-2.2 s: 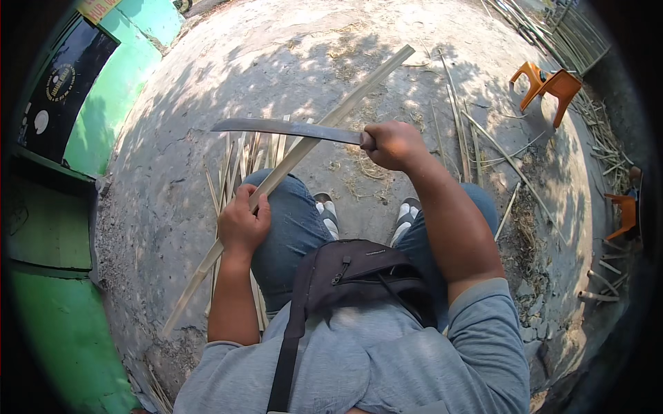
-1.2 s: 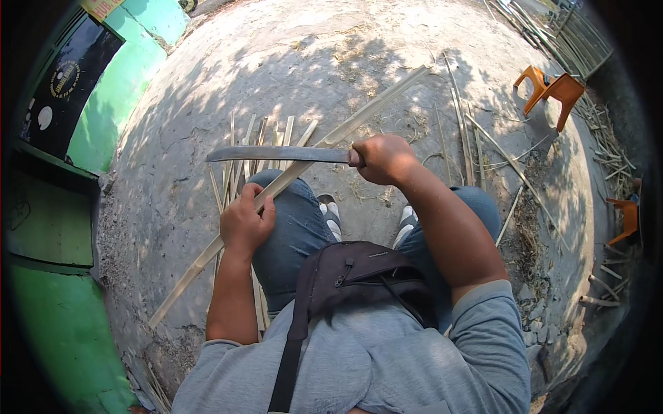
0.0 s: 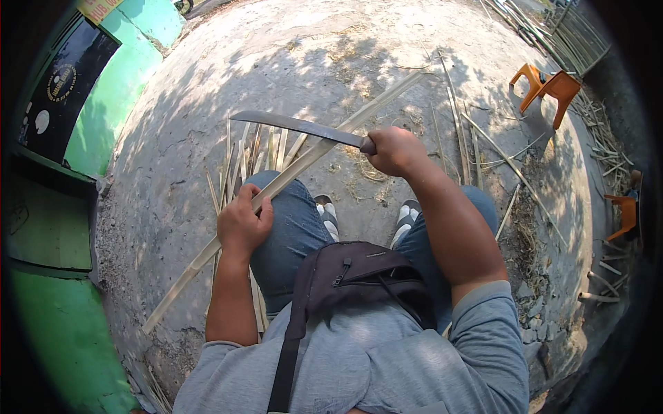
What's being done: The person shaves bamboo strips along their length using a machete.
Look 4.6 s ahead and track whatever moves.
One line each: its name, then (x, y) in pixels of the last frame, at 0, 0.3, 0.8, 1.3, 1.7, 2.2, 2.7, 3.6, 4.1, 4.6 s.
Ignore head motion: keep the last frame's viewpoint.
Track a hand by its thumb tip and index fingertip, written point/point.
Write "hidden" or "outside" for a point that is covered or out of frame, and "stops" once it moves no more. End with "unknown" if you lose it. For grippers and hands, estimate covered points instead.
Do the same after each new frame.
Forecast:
machete: (313, 128) (292, 144) (296, 148) (329, 99) (301, 128) (301, 147) (327, 108) (313, 121) (303, 133) (308, 124)
right hand: (374, 148)/(372, 146) (363, 154)/(361, 153) (362, 158)/(362, 156) (382, 133)/(389, 133) (368, 148)/(367, 146) (365, 160)/(366, 156) (381, 140)/(386, 137) (373, 145)/(376, 143) (371, 148)/(369, 147) (367, 149)/(373, 144)

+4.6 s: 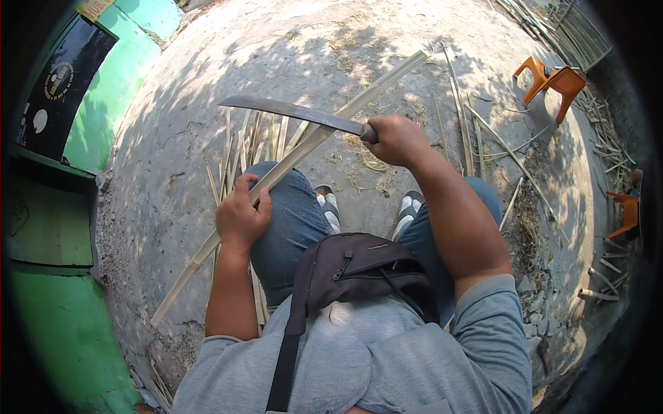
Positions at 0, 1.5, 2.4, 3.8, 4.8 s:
machete: (307, 114) (298, 130) (316, 94) (300, 129) (292, 134)
right hand: (368, 139)/(374, 133) (366, 146)/(367, 143) (379, 129)/(379, 128) (370, 143)/(371, 141) (366, 141)/(369, 139)

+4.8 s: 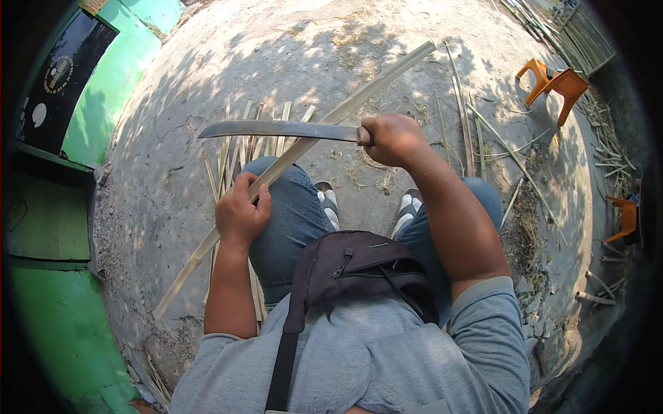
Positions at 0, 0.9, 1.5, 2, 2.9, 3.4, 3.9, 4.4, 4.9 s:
machete: (294, 129) (306, 117) (309, 116) (308, 114) (309, 115) (301, 108) (311, 97) (297, 122) (289, 138)

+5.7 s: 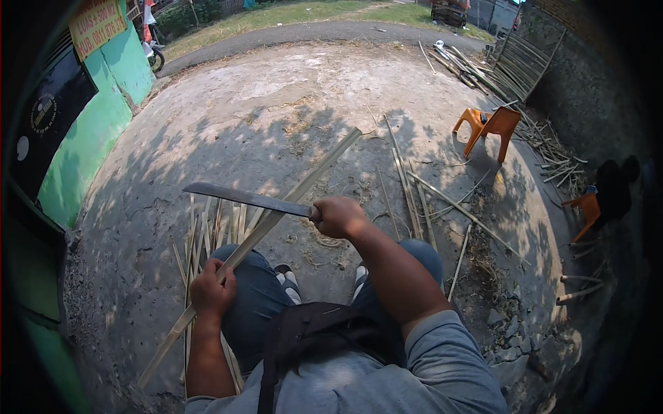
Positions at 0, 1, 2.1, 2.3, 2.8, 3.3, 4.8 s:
machete: (259, 201) (246, 230) (262, 197) (245, 231) (246, 228) (262, 213) (251, 210)
long bamboo strip: (247, 245) (243, 253) (246, 244) (246, 242) (245, 245) (239, 257) (235, 255)
right hand: (317, 216)/(319, 215) (311, 232)/(313, 229) (321, 218)/(323, 216) (311, 226)/(313, 224) (314, 228)/(314, 225) (323, 227)/(319, 225) (316, 214)/(322, 214)

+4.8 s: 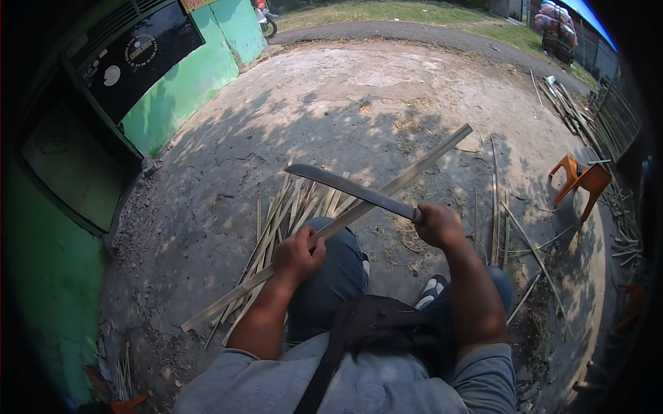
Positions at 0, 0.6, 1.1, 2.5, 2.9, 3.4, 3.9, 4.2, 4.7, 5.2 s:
machete: (358, 190) (350, 196) (346, 209) (355, 203) (363, 193) (394, 170) (387, 178) (374, 188) (399, 169) (379, 173)
long bamboo strip: (331, 228) (340, 217) (341, 223) (337, 220) (336, 219) (340, 220) (345, 215) (336, 222) (336, 226) (328, 228)
right hand: (419, 214)/(424, 215) (414, 220)/(413, 217) (412, 226)/(414, 224) (422, 224)/(421, 222) (419, 224)/(420, 221) (434, 213)/(436, 212) (432, 219)/(429, 216) (423, 225)/(419, 221) (436, 215)/(435, 211) (424, 211)/(426, 214)

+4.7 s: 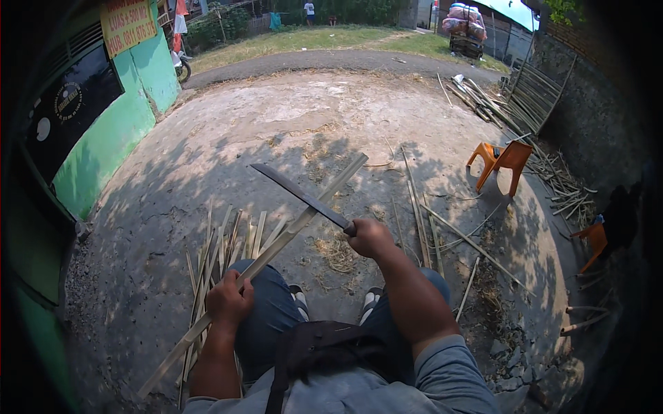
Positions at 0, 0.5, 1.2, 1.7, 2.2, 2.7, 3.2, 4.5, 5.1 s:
machete: (307, 199) (287, 207) (272, 218) (280, 231) (265, 255) (260, 240) (285, 221) (260, 248) (259, 249)
long bamboo strip: (258, 265) (250, 268) (257, 260) (268, 261) (283, 253) (270, 255) (259, 268) stops
right hand: (351, 234)/(350, 230) (337, 233)/(341, 235) (330, 238)/(332, 237) (343, 241)/(348, 242) (334, 253)/(340, 251) (325, 253)/(329, 251) (340, 244)/(344, 243) (323, 252)/(328, 251) (326, 254)/(326, 253)

